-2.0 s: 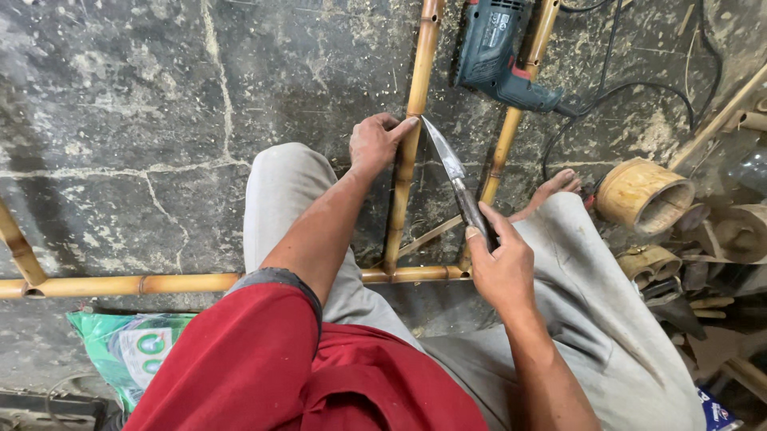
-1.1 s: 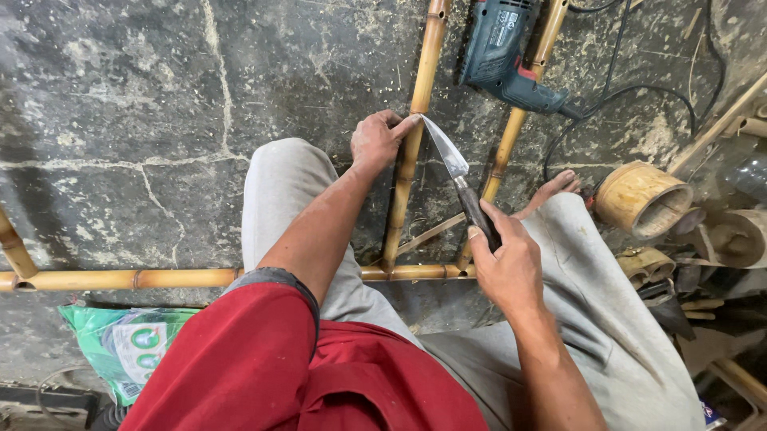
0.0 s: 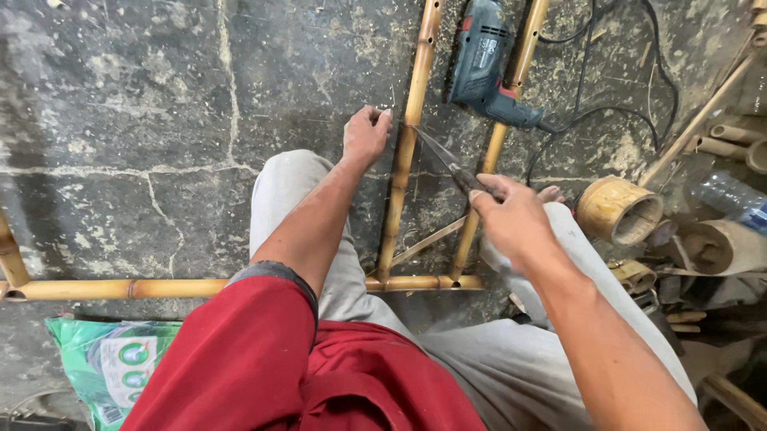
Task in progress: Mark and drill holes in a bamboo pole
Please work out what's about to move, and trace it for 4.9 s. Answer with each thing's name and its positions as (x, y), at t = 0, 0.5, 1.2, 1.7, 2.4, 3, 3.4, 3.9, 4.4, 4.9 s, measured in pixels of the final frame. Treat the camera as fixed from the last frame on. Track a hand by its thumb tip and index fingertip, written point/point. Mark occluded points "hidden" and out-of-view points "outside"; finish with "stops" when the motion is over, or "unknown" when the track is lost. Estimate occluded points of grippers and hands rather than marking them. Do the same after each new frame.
knife with dark handle: (457, 171) (477, 156) (466, 138) (465, 133) (468, 107) (491, 153) (572, 212) (560, 196) (552, 185) (553, 182)
left hand: (390, 114)/(388, 119) (415, 94)/(406, 90) (419, 88)/(409, 89) (419, 87)/(409, 89) (402, 87)/(406, 100) (390, 122)/(389, 122) (484, 109)/(454, 116) (503, 137)/(485, 130) (509, 133)/(495, 136) (507, 131)/(493, 136)
right hand: (478, 196)/(480, 181) (494, 196)/(497, 169) (479, 176)/(484, 150) (481, 169)/(484, 145) (485, 133)/(485, 113) (499, 197)/(503, 168) (566, 251)/(582, 236) (563, 236)/(576, 221) (557, 225)/(571, 208) (559, 223)/(570, 206)

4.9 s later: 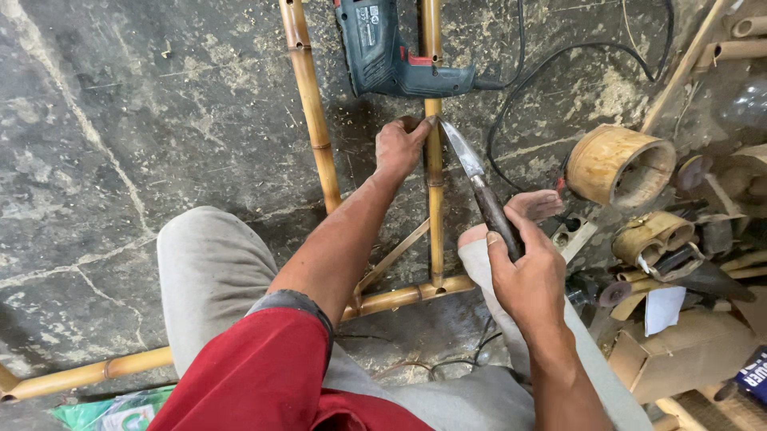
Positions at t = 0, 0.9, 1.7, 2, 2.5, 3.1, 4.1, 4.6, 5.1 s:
knife with dark handle: (478, 183) (488, 153) (480, 208) (477, 213) (475, 211) (486, 184) (579, 153) (561, 62) (558, 67)
left hand: (434, 121)/(426, 127) (430, 160)/(433, 165) (432, 155)/(425, 147) (435, 154)/(427, 150) (434, 152)/(426, 148) (411, 167)/(424, 171) (273, 155)/(210, 144) (311, 178)/(228, 129) (313, 171)/(228, 121)
right hand: (494, 234)/(506, 208) (515, 199)/(520, 171) (499, 274)/(511, 246) (496, 272)/(505, 246) (494, 270)/(504, 242) (511, 243)/(505, 209) (609, 232)/(632, 195) (543, 111)/(572, 99) (564, 50)/(589, 28)

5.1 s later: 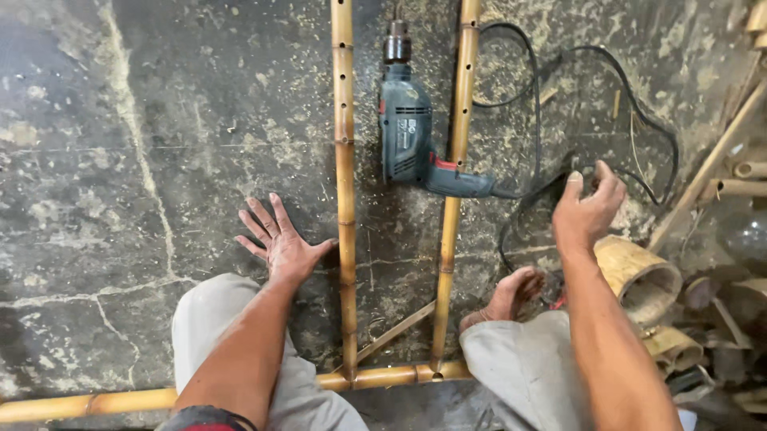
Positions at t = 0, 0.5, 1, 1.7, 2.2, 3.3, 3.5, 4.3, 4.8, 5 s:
teal Bosch electric drill: (409, 134) (418, 115) (482, 125) (528, 235) (558, 137) (538, 133) (531, 128) (472, 97) (495, 62) (492, 59)
left hand: (336, 246)/(271, 194) (324, 247)/(264, 196) (317, 258)/(261, 206) (379, 287)/(408, 270) (352, 233)/(386, 231) (335, 228)/(368, 223) (332, 224)/(366, 222) (276, 215)/(319, 213) (273, 211)/(320, 203) (274, 209)/(318, 204)
right hand: (576, 178)/(598, 165) (361, 137)/(413, 78) (397, 212)/(425, 152) outside/(464, 289) (531, 286)/(541, 273) (495, 279)/(512, 269) (485, 283)/(502, 274) (373, 302)/(395, 267) (474, 203)/(489, 198) (472, 201)/(506, 213)

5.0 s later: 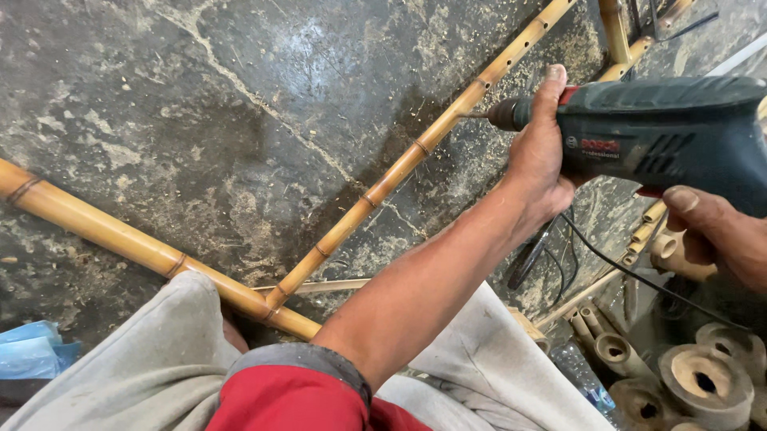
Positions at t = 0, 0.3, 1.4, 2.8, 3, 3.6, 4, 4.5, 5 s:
teal Bosch electric drill: (644, 132) (641, 134) (642, 150) (576, 247) (570, 246) (567, 237) (566, 235) (568, 232) (564, 228)
left hand: (556, 71)/(588, 103) (556, 72)/(585, 106) (563, 84)/(581, 116) (473, 160)/(536, 182) (471, 160)/(537, 183) (466, 155)/(529, 177) (463, 155)/(522, 174) (463, 153)/(526, 171) (461, 152)/(526, 169)
right hand: (677, 194)/(659, 221) (674, 198)/(671, 235) (658, 204)/(660, 195) (597, 320)/(614, 306) (592, 318)/(614, 293) (589, 308)/(612, 284) (590, 308)/(630, 268) (593, 301)/(628, 264) (590, 297)/(628, 260)

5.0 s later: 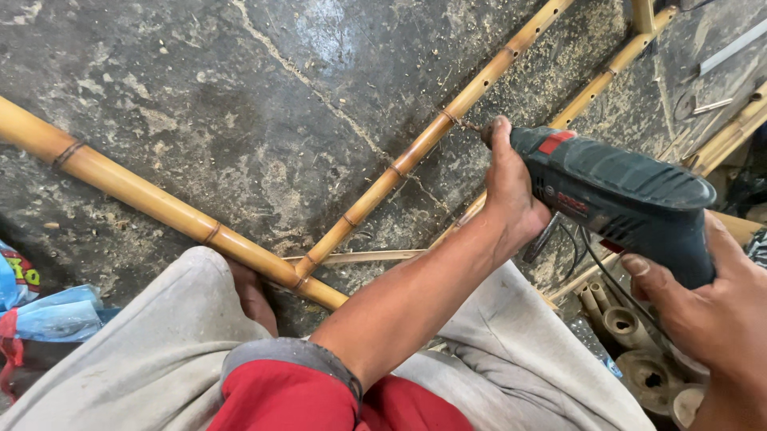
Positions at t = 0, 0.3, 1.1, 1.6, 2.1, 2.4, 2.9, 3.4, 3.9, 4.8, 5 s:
teal Bosch electric drill: (603, 189) (610, 178) (630, 173) (641, 168) (635, 163) (634, 168) (598, 165) (621, 185) (585, 238) (583, 228) (580, 224)
left hand: (496, 118)/(564, 133) (539, 110)/(566, 130) (555, 107)/(570, 124) (561, 106)/(588, 123) (553, 101)/(571, 117) (556, 105)/(577, 120) (532, 104)/(562, 121) (548, 123)/(567, 136) (476, 158)/(533, 177) (479, 151)/(527, 163) (476, 148)/(527, 163)
right hand: (631, 253)/(667, 219) (632, 244)/(671, 195) (644, 230)/(666, 204) (650, 226)/(668, 210) (643, 220)/(665, 190) (643, 224)/(668, 196) (616, 232)/(642, 168) (639, 248)/(667, 205) (623, 301)/(649, 245) (616, 294)/(649, 239) (612, 292)/(647, 237)

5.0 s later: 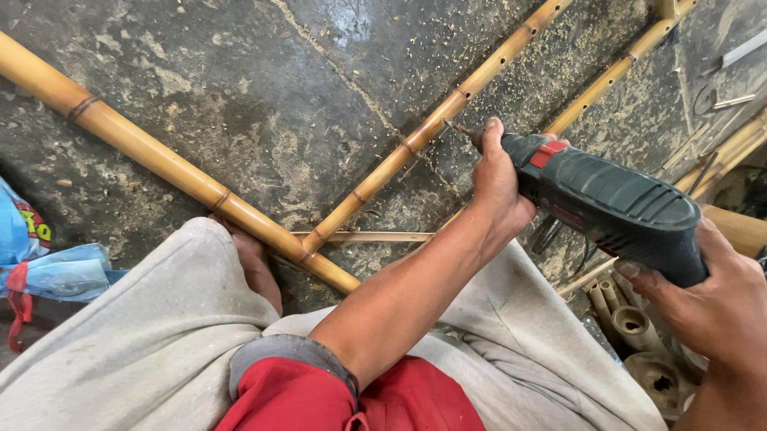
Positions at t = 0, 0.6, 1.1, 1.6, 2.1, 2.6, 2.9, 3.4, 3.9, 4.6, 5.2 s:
teal Bosch electric drill: (597, 196) (593, 181) (599, 159) (598, 163) (599, 168) (593, 177) (591, 174) (589, 179) (570, 177) (595, 235) (566, 231)
left hand: (492, 120)/(543, 135) (512, 115)/(550, 134) (515, 103)/(545, 118) (511, 105)/(541, 119) (516, 110)/(539, 122) (516, 117)/(549, 133) (515, 116)/(540, 130) (514, 120)/(544, 132) (497, 119)/(537, 133) (485, 147)/(550, 169) (463, 154)/(522, 170)
right hand: (629, 263)/(667, 210) (621, 244)/(651, 189) (622, 224)/(647, 174) (615, 229)/(647, 175) (618, 231)/(644, 179) (619, 243)/(646, 193) (623, 243)/(646, 187) (624, 252)/(652, 177) (606, 243)/(631, 169) (627, 298)/(660, 227) (603, 288)/(631, 218)

